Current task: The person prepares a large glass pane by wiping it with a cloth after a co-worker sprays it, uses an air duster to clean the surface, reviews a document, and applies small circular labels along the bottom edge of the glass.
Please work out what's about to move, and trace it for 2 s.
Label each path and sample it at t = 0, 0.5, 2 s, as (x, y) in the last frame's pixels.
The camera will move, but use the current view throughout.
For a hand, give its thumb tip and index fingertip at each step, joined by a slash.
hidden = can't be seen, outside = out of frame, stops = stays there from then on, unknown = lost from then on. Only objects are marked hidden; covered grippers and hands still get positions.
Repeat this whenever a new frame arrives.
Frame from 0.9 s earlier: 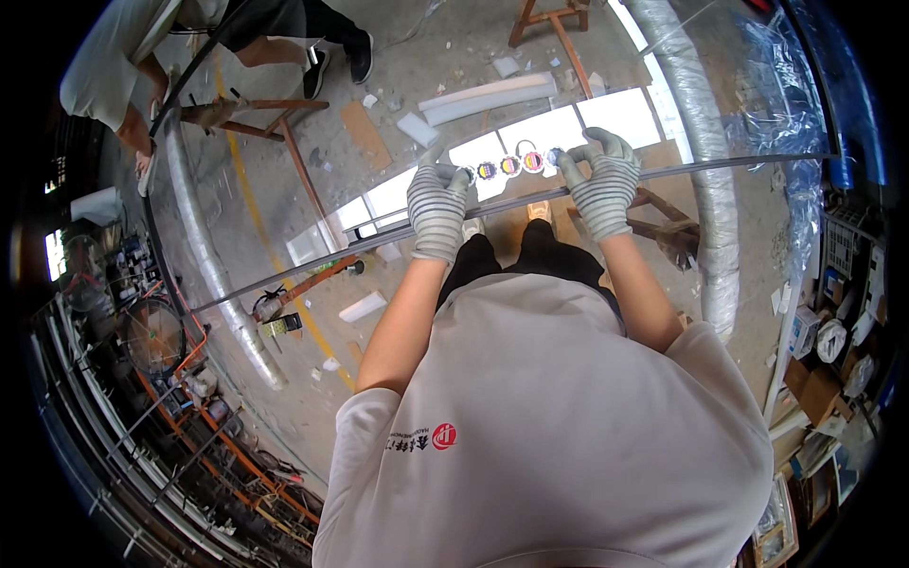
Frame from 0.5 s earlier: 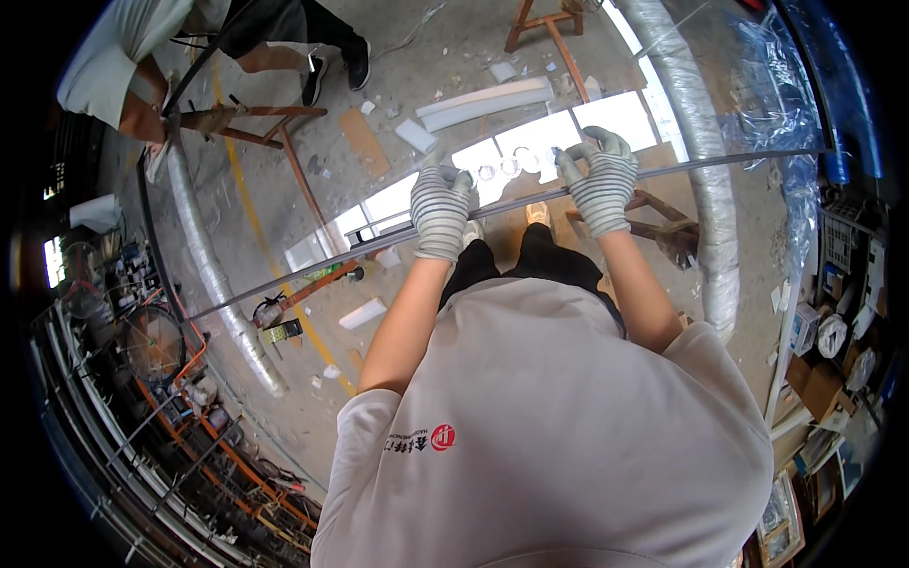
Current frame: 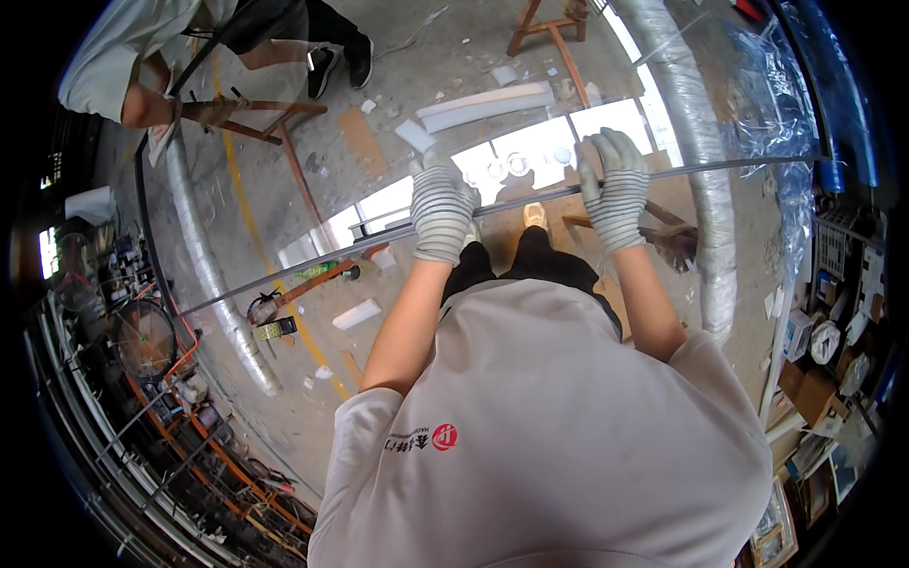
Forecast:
left hand: (454, 177)/(432, 151) (384, 212)/(361, 198) (390, 232)/(375, 223)
right hand: (580, 166)/(595, 138) (485, 215)/(476, 170) (489, 217)/(505, 162)

